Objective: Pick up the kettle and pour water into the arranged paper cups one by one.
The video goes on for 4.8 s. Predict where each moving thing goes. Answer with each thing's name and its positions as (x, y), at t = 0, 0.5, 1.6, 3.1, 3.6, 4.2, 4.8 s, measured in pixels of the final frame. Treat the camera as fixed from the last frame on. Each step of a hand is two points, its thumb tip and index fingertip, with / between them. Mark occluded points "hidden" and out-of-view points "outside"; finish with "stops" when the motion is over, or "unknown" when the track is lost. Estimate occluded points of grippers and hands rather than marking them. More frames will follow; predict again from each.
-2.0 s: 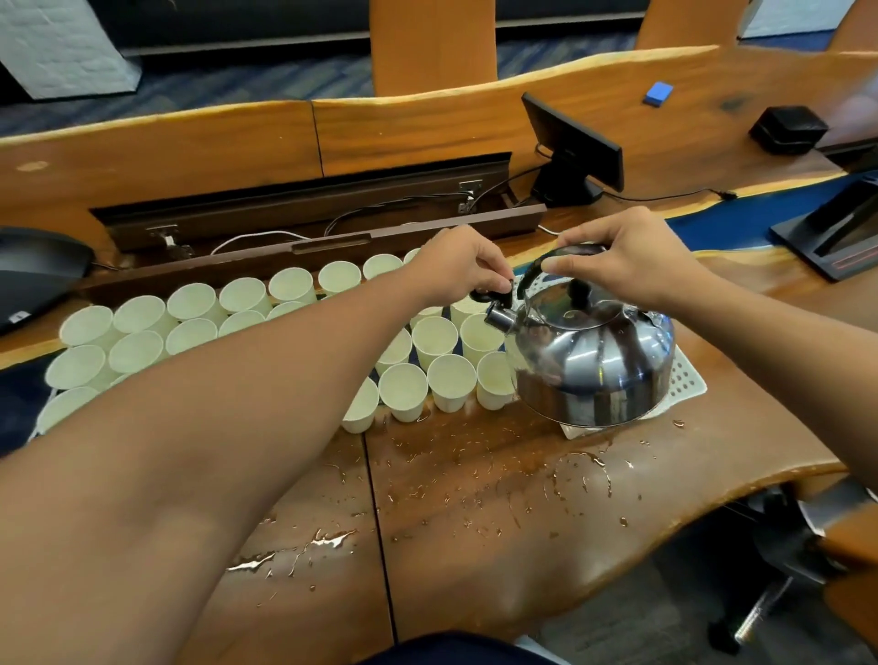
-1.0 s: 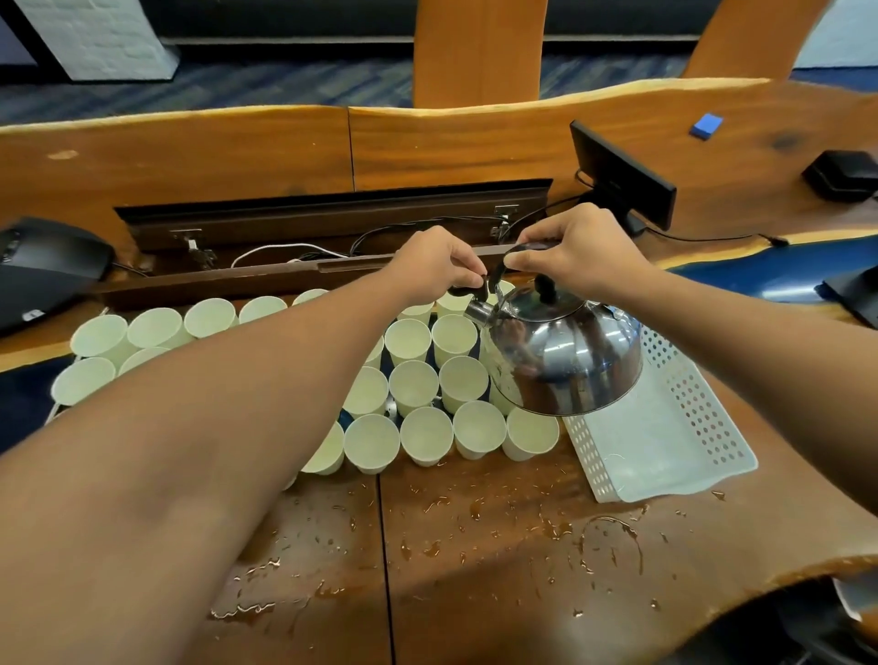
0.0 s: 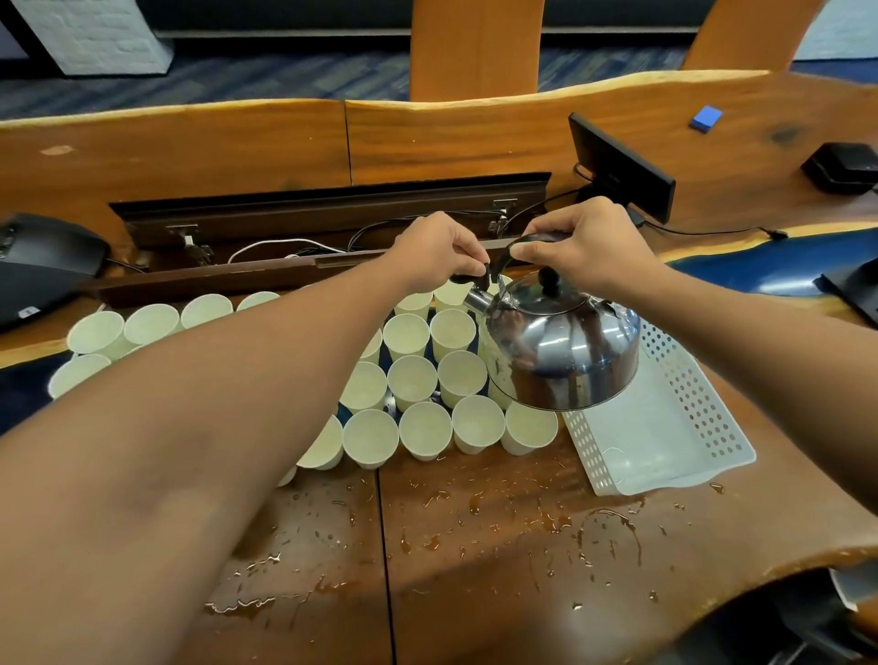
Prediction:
stainless steel kettle: (560, 336) (571, 363) (587, 397) (589, 439) (603, 440) (595, 451) (505, 379)
left hand: (486, 268)/(491, 264) (488, 291)/(494, 284) (492, 324)/(500, 317) (496, 365)/(501, 358) (500, 370)/(508, 363) (501, 372)/(507, 364) (426, 301)/(432, 296)
right hand: (512, 244)/(520, 246) (520, 267)/(527, 258) (520, 303)/(525, 300) (528, 350)/(530, 338) (533, 355)/(535, 340) (539, 358)/(543, 344) (447, 280)/(462, 260)

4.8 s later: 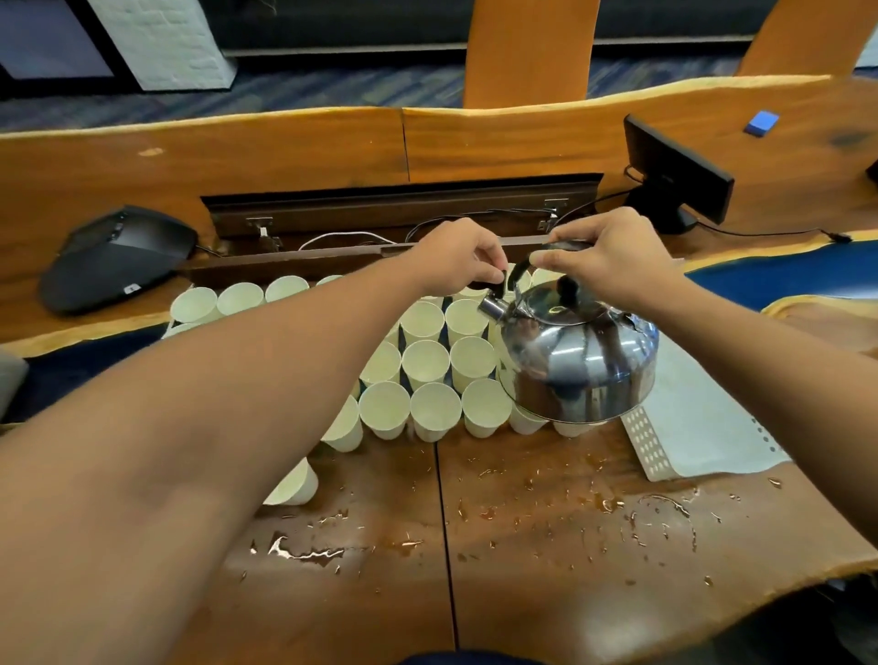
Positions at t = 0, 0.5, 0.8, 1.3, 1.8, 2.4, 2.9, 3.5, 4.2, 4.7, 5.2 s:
stainless steel kettle: (575, 348) (551, 323) (561, 319) (559, 323) (571, 342) (576, 369) (579, 367) (578, 380) (599, 428) (605, 433) (607, 443)
left hand: (500, 277)/(504, 273) (476, 263)/(482, 260) (479, 266)/(486, 262) (486, 263)/(494, 260) (495, 273)/(503, 269) (491, 305)/(499, 302) (488, 308)/(497, 305) (495, 313)/(503, 309) (503, 355)/(510, 348) (503, 363)/(512, 355) (507, 361)/(514, 353)
right hand: (529, 252)/(539, 238) (493, 235)/(504, 235) (492, 237)/(502, 232) (506, 236)/(517, 235) (520, 247)/(530, 241) (510, 282)/(519, 280) (501, 285)/(509, 270) (515, 294)/(523, 287) (524, 337)/(533, 330) (524, 345)/(534, 331) (533, 344)/(544, 334)

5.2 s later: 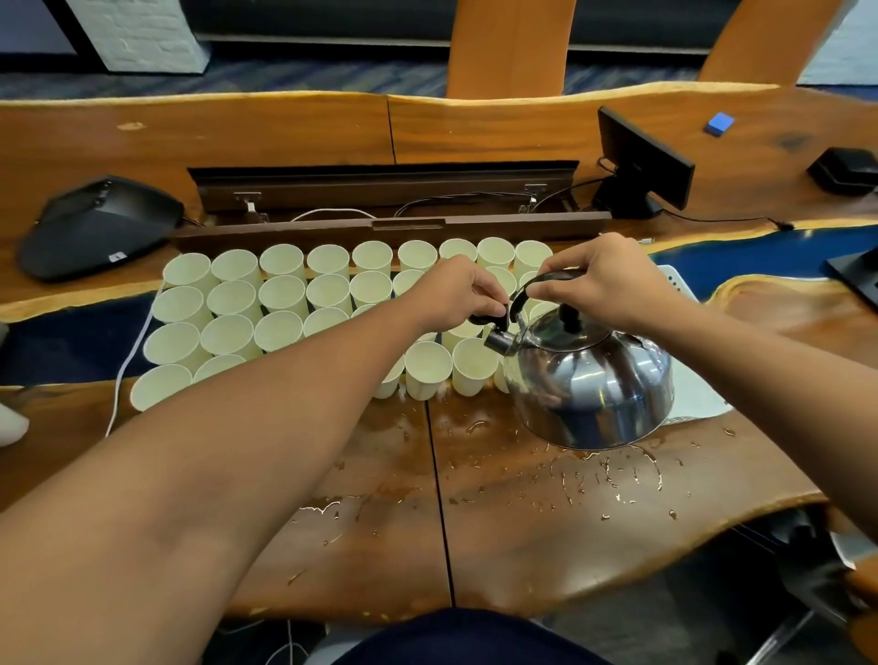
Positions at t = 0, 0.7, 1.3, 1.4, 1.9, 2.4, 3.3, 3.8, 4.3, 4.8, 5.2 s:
stainless steel kettle: (589, 374) (526, 320) (482, 279) (480, 277) (489, 274) (491, 280) (509, 307) (515, 307) (515, 312) (512, 323) (525, 347)
left hand: (499, 309)/(506, 303) (451, 256)/(458, 252) (412, 229)/(418, 224) (411, 229)/(418, 224) (416, 234)/(421, 228) (422, 231)/(428, 227) (429, 258)/(438, 253) (432, 262)/(438, 257) (432, 263)/(440, 259) (434, 264)/(443, 260) (441, 288)/(446, 284)
right hand: (526, 285)/(534, 279) (472, 229)/(482, 228) (420, 200)/(430, 202) (418, 199)/(430, 203) (418, 202)/(430, 202) (431, 201)/(442, 204) (440, 228)/(453, 232) (441, 234)/(452, 233) (443, 235)/(455, 235) (452, 238)/(463, 241) (458, 258)/(469, 252)

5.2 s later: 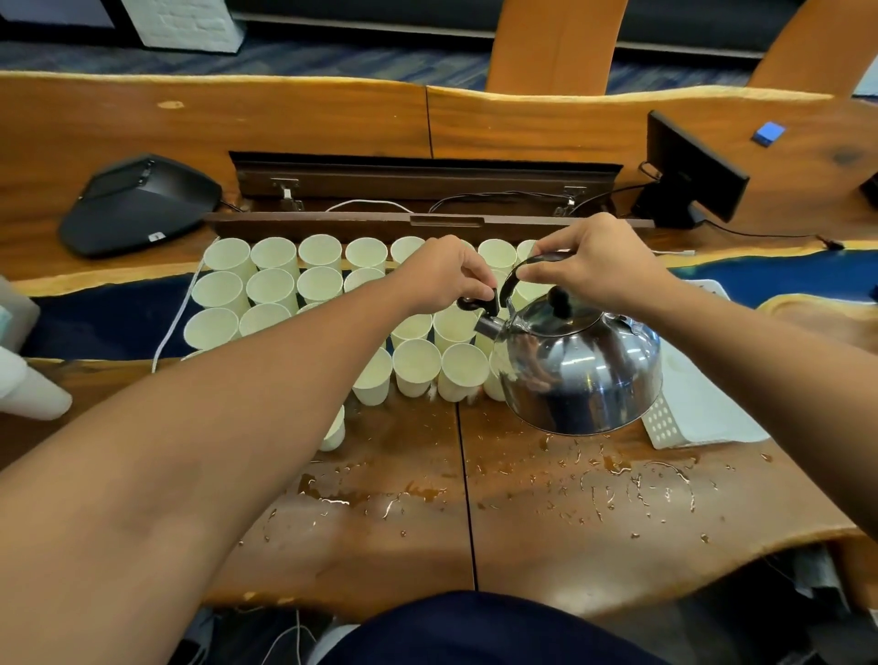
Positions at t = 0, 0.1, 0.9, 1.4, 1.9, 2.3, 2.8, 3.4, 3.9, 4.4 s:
stainless steel kettle: (576, 361) (579, 366) (582, 376) (582, 382) (564, 379) (563, 374) (632, 364) (768, 335) (769, 352) (743, 341)
left hand: (490, 293)/(496, 289) (490, 299)/(496, 295) (481, 320)/(488, 314) (482, 322)/(491, 317) (498, 294)/(503, 290) (523, 270)/(529, 268) (601, 254)/(619, 239) (796, 250)/(806, 233) (764, 355)/(729, 311) (747, 375)/(700, 300)
right hand: (517, 265)/(525, 259) (515, 273)/(524, 270) (500, 297)/(511, 288) (504, 297)/(513, 285) (529, 281)/(547, 301) (561, 269)/(582, 304) (653, 254)/(666, 292) (851, 245)/(871, 298) (808, 292)/(824, 332) (776, 295)/(766, 324)

